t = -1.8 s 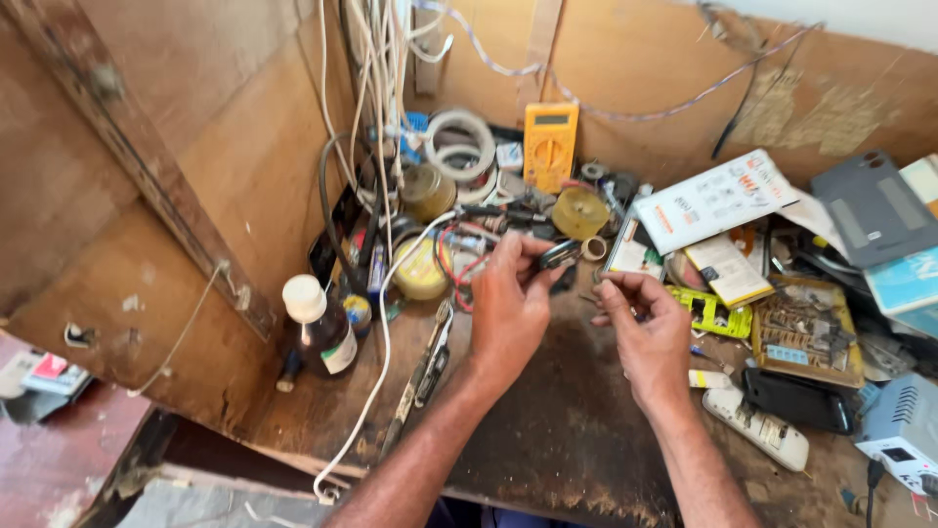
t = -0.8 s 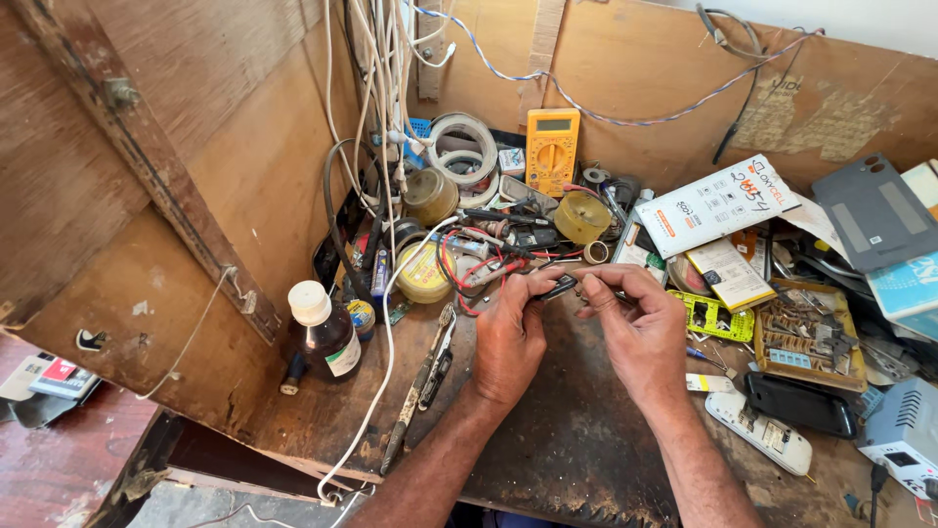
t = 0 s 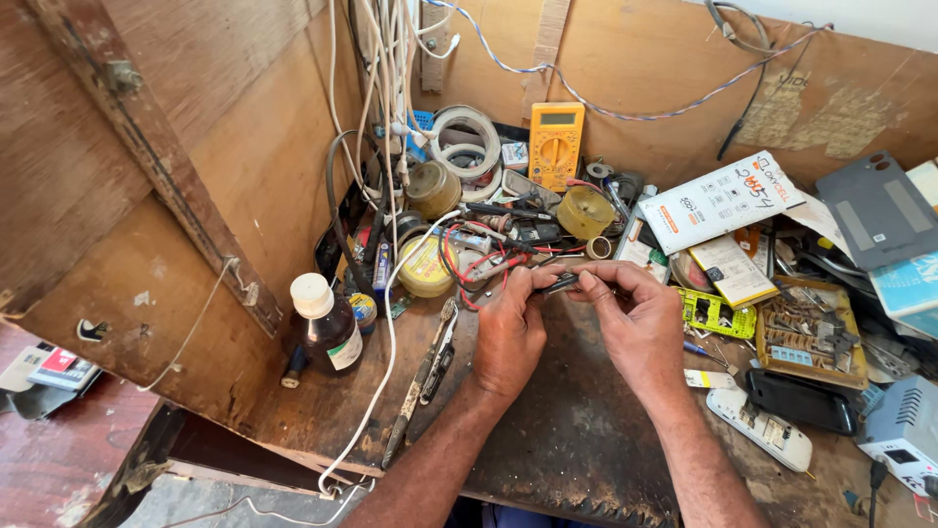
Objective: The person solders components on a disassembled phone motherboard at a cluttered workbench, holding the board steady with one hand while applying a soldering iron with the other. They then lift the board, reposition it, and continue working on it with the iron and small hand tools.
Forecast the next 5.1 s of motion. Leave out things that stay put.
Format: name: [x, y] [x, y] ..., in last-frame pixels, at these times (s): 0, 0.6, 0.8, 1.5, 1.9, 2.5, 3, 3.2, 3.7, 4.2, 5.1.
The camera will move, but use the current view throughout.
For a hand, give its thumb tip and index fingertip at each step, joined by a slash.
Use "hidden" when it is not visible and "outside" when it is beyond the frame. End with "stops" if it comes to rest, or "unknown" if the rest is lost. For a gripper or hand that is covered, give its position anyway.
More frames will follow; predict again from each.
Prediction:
teal phone motherboard: [557, 283] [544, 274] [527, 260] [489, 236] [472, 251] [450, 272] [484, 298] [494, 302] [492, 288] [488, 253] [521, 270]
metal tweezers: [440, 362] [440, 362] [440, 362] [440, 362] [440, 362] [475, 355] [547, 303] [565, 292] [603, 300] [598, 315] [626, 303]
small black rectangular phone part: [435, 375] [435, 375] [435, 375] [435, 375] [461, 361] [503, 338] [535, 320] [552, 310] [537, 307] [534, 303] [529, 297]
left hand: [538, 290]/[547, 275] [535, 282]/[538, 267] [526, 265]/[520, 247] [480, 206]/[490, 204] [473, 224]/[483, 221] [457, 249]/[471, 244] [525, 304]/[510, 300] [542, 329]/[523, 305] [528, 333]/[507, 305] [513, 288]/[496, 274] [525, 277]/[515, 258]
right hand: [585, 277]/[579, 270] [607, 279]/[599, 269] [626, 303]/[619, 295] [501, 329]/[505, 335] [451, 323]/[466, 332] [486, 314]/[494, 324] [579, 277]/[572, 278] [589, 280]/[580, 277] [631, 274]/[621, 270] [612, 277]/[608, 278] [622, 279]/[604, 282]

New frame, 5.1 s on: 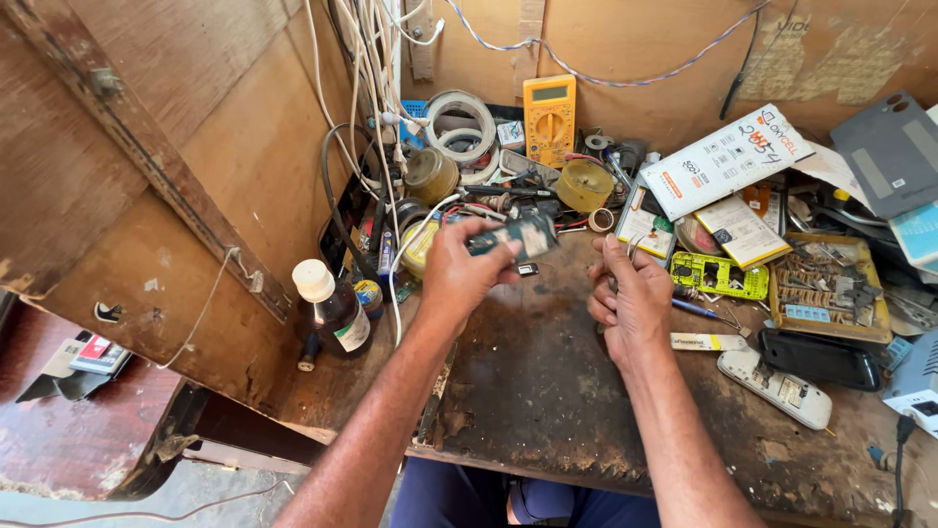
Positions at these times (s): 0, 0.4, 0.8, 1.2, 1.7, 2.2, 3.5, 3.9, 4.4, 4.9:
teal phone motherboard: [513, 239] [542, 250] [544, 214] [550, 209] [555, 213] [555, 215] [566, 194] [560, 207] [572, 193] [564, 186]
metal tweezers: [621, 264] [619, 265] [619, 256] [607, 234] [589, 229] [585, 230] [596, 248] [587, 253] [607, 245] [598, 244]
left hand: [517, 245]/[507, 228] [543, 232]/[525, 220] [552, 207]/[521, 186] [553, 199]/[549, 189] [555, 201]/[549, 193] [556, 203]/[548, 193] [581, 199]/[544, 146] [576, 211]/[541, 161] [589, 197]/[541, 145] [580, 191]/[531, 135]
right hand: [615, 240]/[598, 246] [598, 250]/[599, 269] [635, 217]/[608, 216] [617, 226]/[594, 224] [590, 232]/[581, 246] [588, 233]/[580, 247] [597, 246]/[590, 263] [591, 254]/[602, 253] [613, 240]/[600, 258] [606, 245]/[598, 246]

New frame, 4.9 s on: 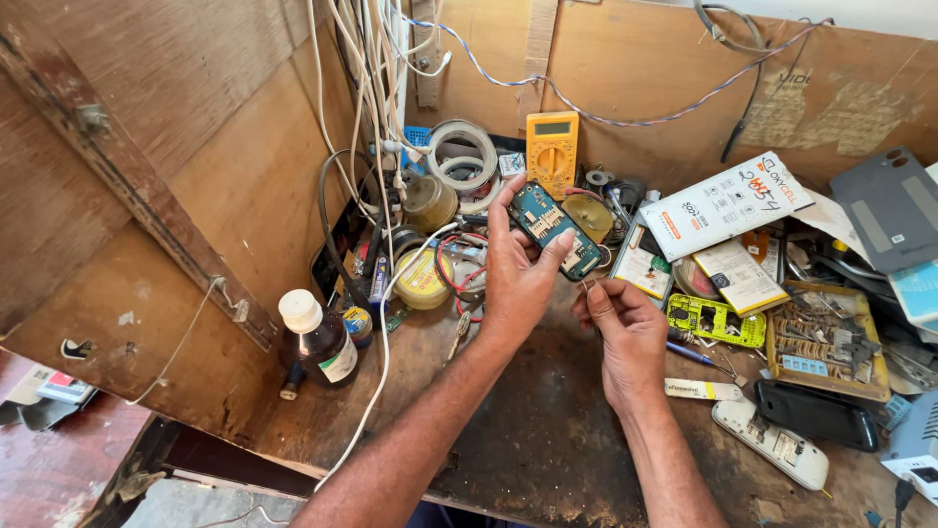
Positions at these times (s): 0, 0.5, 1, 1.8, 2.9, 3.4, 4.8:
teal phone motherboard: [554, 230] [551, 245] [558, 241] [560, 235] [543, 237] [528, 249] [532, 255]
metal tweezers: [586, 290] [588, 303] [593, 298] [596, 289] [606, 284] [580, 291] [606, 285]
left hand: [570, 236]/[523, 176] [568, 250]/[521, 199] [574, 247]/[526, 195] [571, 237]/[527, 193] [562, 236]/[512, 198] [546, 249]/[499, 217] [547, 252]/[504, 227]
right hand: [595, 290]/[587, 290] [607, 298]/[601, 294] [606, 293]/[603, 292] [604, 282]/[600, 283] [612, 283]/[606, 289] [585, 291]/[584, 299] [610, 285]/[608, 294]

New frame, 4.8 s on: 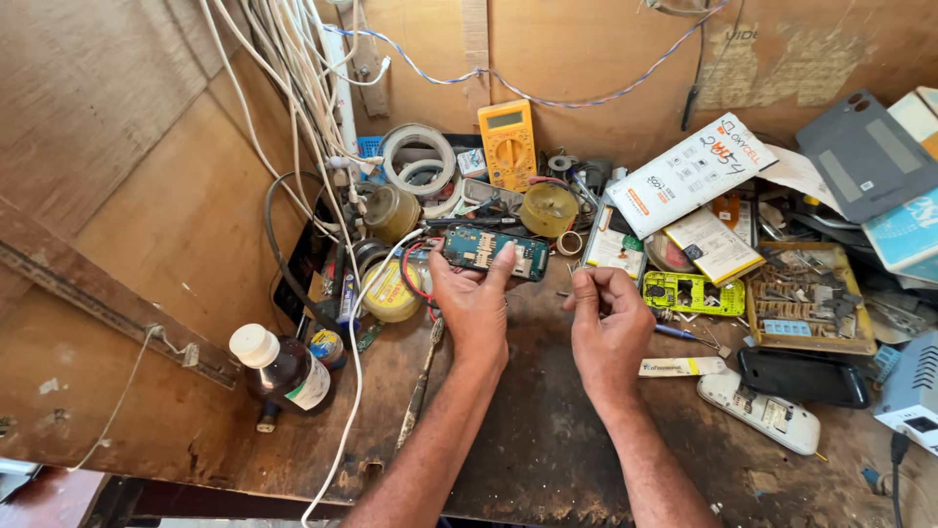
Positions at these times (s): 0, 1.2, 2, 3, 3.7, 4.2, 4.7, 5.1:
teal phone motherboard: [495, 252] [541, 253] [538, 259] [536, 259] [543, 270] [541, 269] [536, 267] [519, 260]
metal tweezers: [575, 273] [574, 242] [578, 240] [577, 240] [583, 250] hidden hidden hidden
left hand: [509, 247]/[464, 227] [548, 250]/[546, 234] [544, 261]/[540, 233] [544, 264]/[539, 234] [548, 269]/[548, 243] [545, 263]/[546, 239] [538, 252]/[540, 239] [521, 244]/[520, 228]
right hand: [578, 272]/[578, 281] [581, 232]/[571, 233] [583, 242]/[586, 243] [581, 244]/[585, 247] [592, 252]/[592, 254] [618, 234]/[618, 236] [572, 280]/[574, 271] [569, 280]/[577, 265]

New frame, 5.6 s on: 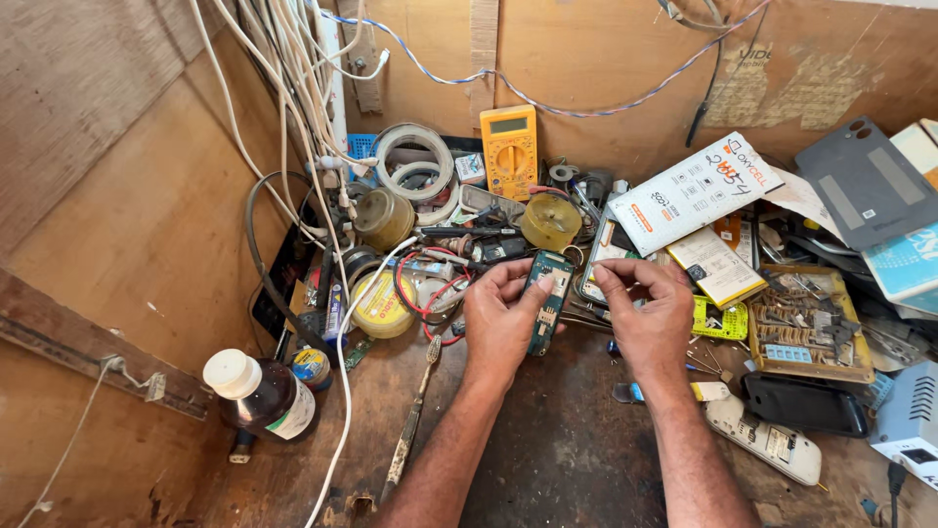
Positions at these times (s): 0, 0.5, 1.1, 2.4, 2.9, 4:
teal phone motherboard: [545, 301] [555, 308] stops
left hand: [547, 277]/[544, 264] [558, 286]/[553, 273] [563, 290]/[557, 278] [564, 293]/[555, 281] [562, 291]/[551, 280] [559, 291]/[546, 282]
right hand: [599, 271]/[603, 265] [592, 274]/[592, 271] [591, 272]/[596, 274] [590, 275]/[596, 274] [594, 269]/[598, 268] [578, 273]/[585, 269]

